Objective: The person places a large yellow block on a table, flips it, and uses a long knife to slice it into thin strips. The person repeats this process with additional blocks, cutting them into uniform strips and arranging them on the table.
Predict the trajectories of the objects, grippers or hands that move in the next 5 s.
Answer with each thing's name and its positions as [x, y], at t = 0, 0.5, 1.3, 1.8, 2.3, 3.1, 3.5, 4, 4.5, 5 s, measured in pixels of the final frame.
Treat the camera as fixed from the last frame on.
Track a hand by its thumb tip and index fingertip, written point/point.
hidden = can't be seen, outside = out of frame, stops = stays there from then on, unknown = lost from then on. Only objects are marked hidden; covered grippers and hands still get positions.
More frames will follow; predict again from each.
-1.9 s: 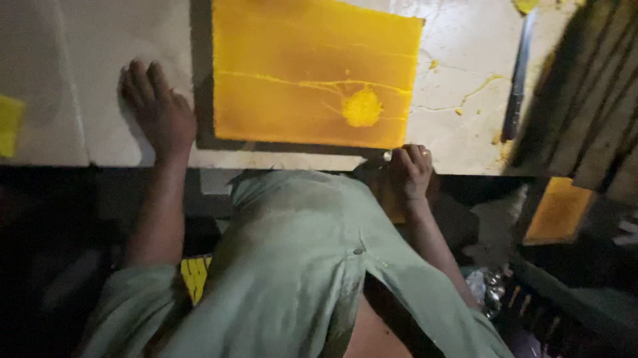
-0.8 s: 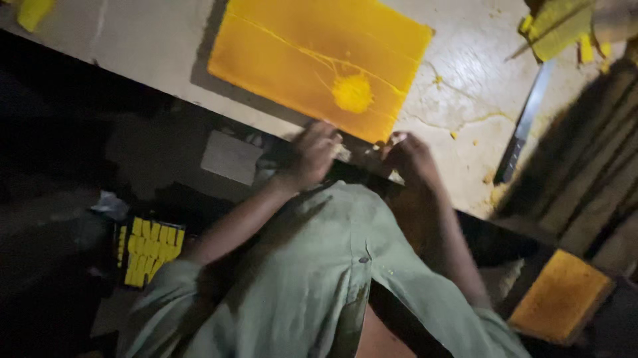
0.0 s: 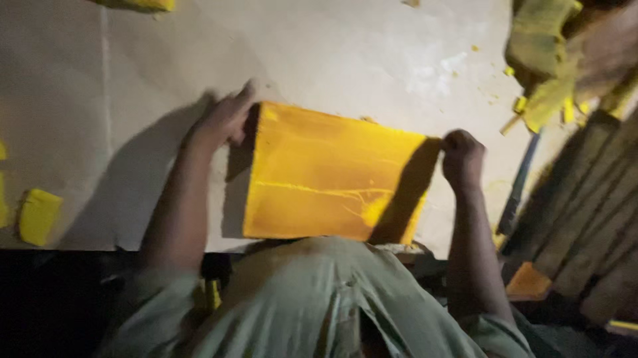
large yellow cake slab: [337, 177] [350, 181] [327, 150] [346, 145] [364, 45] [364, 45] [364, 45] [368, 55] [331, 165] [333, 163]
long black-handled knife: [520, 184] [520, 184] [520, 184] [520, 184] [520, 184] [520, 184] [520, 184] [520, 184] [520, 184] [533, 185]
left hand: [255, 83]/[260, 103] [305, 14]/[323, 5] [197, 223]/[218, 198] [308, 202]/[347, 191] [230, 119]/[198, 95] [340, 251]/[337, 227] [263, 115]/[242, 82] outside [323, 153]/[318, 121] [321, 232]/[320, 207]
right hand: [457, 138]/[457, 138] [279, 126]/[274, 103] [432, 185]/[425, 182] [463, 181]/[435, 184] [412, 231]/[415, 228] [423, 184]/[442, 166] [436, 161]/[454, 146] [430, 15]/outside [424, 154]/[444, 135] [498, 219]/[522, 207]

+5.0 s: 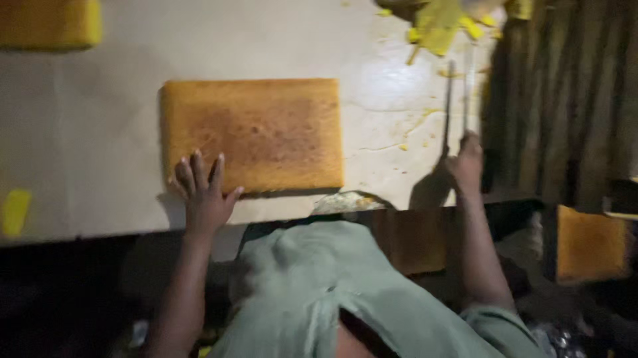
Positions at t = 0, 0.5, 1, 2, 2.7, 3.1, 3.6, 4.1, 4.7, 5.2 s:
long black-handled knife: [470, 107] [285, 117] [262, 107] [261, 107] [257, 166] [269, 208] [217, 95] [229, 86] [235, 214] [282, 139]
left hand: [242, 189]/[220, 154] [202, 199]/[171, 149] [199, 203]/[178, 147] [226, 185]/[227, 147] [239, 188]/[239, 149] [240, 201]/[234, 153] [188, 191]/[151, 144] [185, 193]/[170, 149] [195, 201]/[180, 157] [198, 201]/[179, 157]
right hand: [451, 155]/[468, 133] [285, 162]/[293, 144] [260, 147]/[270, 135] [251, 147]/[264, 141] [245, 202]/[260, 191] [262, 234]/[275, 209] [214, 139]/[220, 129] [223, 115]/[236, 113] [231, 242]/[241, 223] [273, 189]/[286, 168]

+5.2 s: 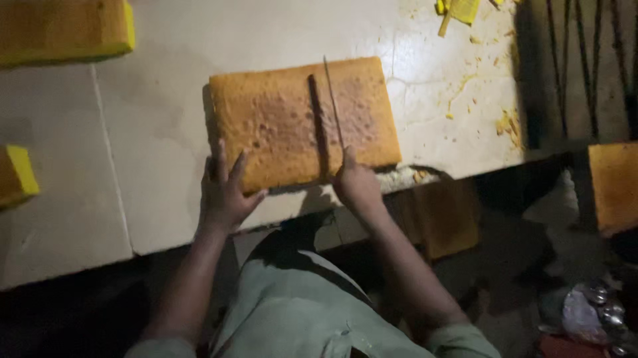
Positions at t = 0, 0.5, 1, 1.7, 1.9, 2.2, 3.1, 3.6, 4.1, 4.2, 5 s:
large yellow cake slab: [304, 124] [301, 129] [301, 124] [298, 118] [304, 124] [307, 127] [474, 74] stops
long black-handled knife: [337, 121] [344, 82] [343, 77] [367, 184] [363, 181] [371, 198] [363, 190] outside [322, 44] [360, 55] [362, 108]
left hand: [263, 196]/[242, 151] [267, 189]/[247, 141] [329, 171]/[331, 141] [347, 176]/[339, 136] [325, 171]/[324, 137] [248, 148]/[231, 112] [290, 140]/[276, 124] [198, 120]/[177, 100] outside outside [286, 180]/[258, 156]
right hand: [338, 172]/[348, 148] [352, 119]/[355, 113] [343, 112]/[349, 107] [375, 215]/[377, 194] [368, 210]/[374, 188] [370, 241]/[382, 230] [394, 185]/[377, 173] [291, 14]/[290, 8] [358, 79]/[357, 74] [374, 101]/[381, 94] [382, 166]/[380, 166]

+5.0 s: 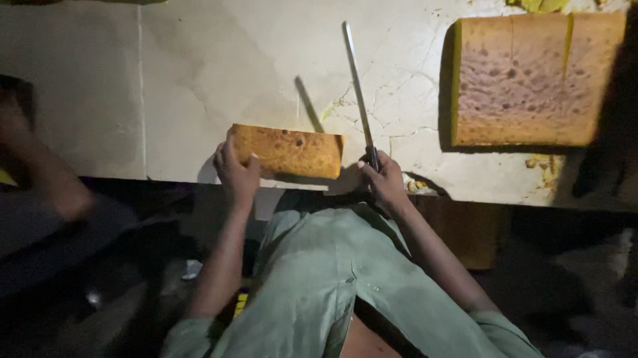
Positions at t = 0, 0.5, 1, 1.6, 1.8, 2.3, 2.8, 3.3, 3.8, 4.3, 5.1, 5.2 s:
long black-handled knife: [361, 101] [346, 172] [337, 153] [364, 174] [390, 192] [361, 162] [301, 61] [310, 128] [323, 157] [289, 176] [368, 95] [364, 109]
narrow yellow cake block: [287, 152] [282, 151] [281, 154] [279, 155] [279, 155] [287, 112] [284, 103] [280, 105] [277, 108] [225, 23] [256, 92] [271, 123]
thin yellow cake trimming: hidden hidden hidden [339, 150] [360, 60] hidden hidden hidden hidden hidden hidden hidden
left hand: [260, 155]/[237, 127] [323, 181]/[328, 127] [326, 160]/[325, 127] [333, 187]/[333, 175] [345, 169]/[349, 150] [298, 65]/[285, 41] [272, 150]/[266, 115] [285, 154]/[277, 118] [292, 164]/[290, 136] [219, 82]/[213, 55] [282, 113]/[280, 54] [294, 147]/[298, 93]
right hand: [362, 167]/[364, 166] [339, 220]/[349, 207] [329, 209]/[344, 192] [346, 223]/[359, 213] [369, 233]/[383, 224] [359, 213]/[369, 200] [310, 108]/[314, 99] [313, 174]/[321, 151] [330, 200]/[333, 199] [321, 199]/[325, 182] [359, 144]/[372, 133] [360, 160]/[369, 150]

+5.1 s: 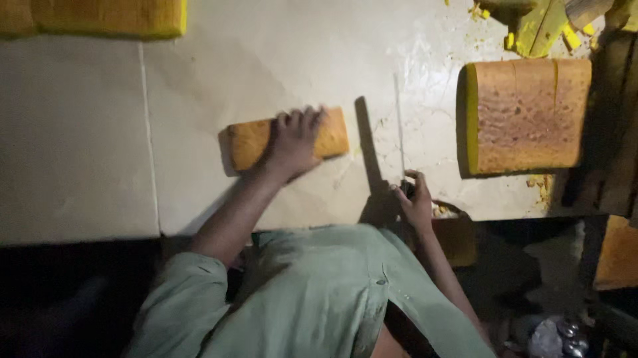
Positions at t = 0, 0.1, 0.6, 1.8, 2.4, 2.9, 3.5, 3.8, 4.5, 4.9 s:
long black-handled knife: [401, 137] [396, 149] [373, 204] [356, 172] [352, 164] [352, 179] [349, 187] [347, 201] [347, 230] [336, 167]
narrow yellow cake block: [289, 139] [307, 169] [311, 198] stops
left hand: [317, 159]/[320, 104] [334, 192]/[340, 142] [347, 217]/[353, 175] [351, 196]/[348, 170] [349, 196]/[344, 169] [347, 195]/[341, 166] [342, 195]/[337, 167] [339, 197]/[333, 168] [335, 194]/[330, 167] [328, 193]/[325, 168]
right hand: [395, 184]/[406, 172] [395, 197]/[402, 187] [384, 258]/[390, 238] [359, 229]/[369, 211] [349, 227]/[365, 204] [357, 240]/[365, 211] [348, 245]/[359, 217] [346, 252]/[357, 230] [333, 285]/[353, 250] [329, 227]/[347, 202]

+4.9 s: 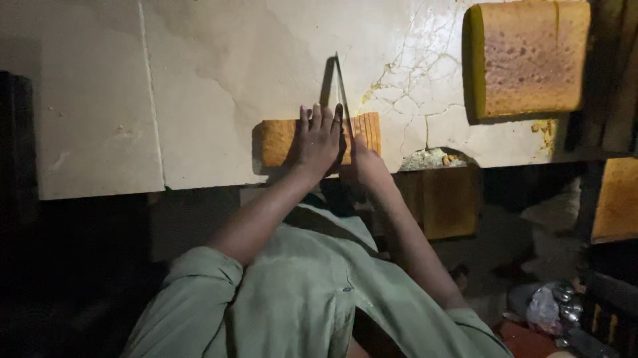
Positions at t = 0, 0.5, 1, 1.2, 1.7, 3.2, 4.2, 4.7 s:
long black-handled knife: [346, 107] [345, 129] [352, 169] [343, 115] [338, 141] [322, 104] [332, 173] [311, 114]
left hand: [339, 133]/[336, 104] [342, 131]/[334, 101] [339, 135]/[331, 105] [336, 131]/[329, 101] [333, 132]/[325, 103] [320, 128]/[315, 102] [316, 133]/[308, 105] [308, 136]/[304, 108]
right hand: [341, 172]/[359, 146] [347, 184]/[357, 160] [344, 224]/[358, 186] [340, 176]/[348, 151] [339, 207]/[353, 174] [320, 172]/[332, 149] [330, 238]/[343, 198] [312, 180]/[327, 155]

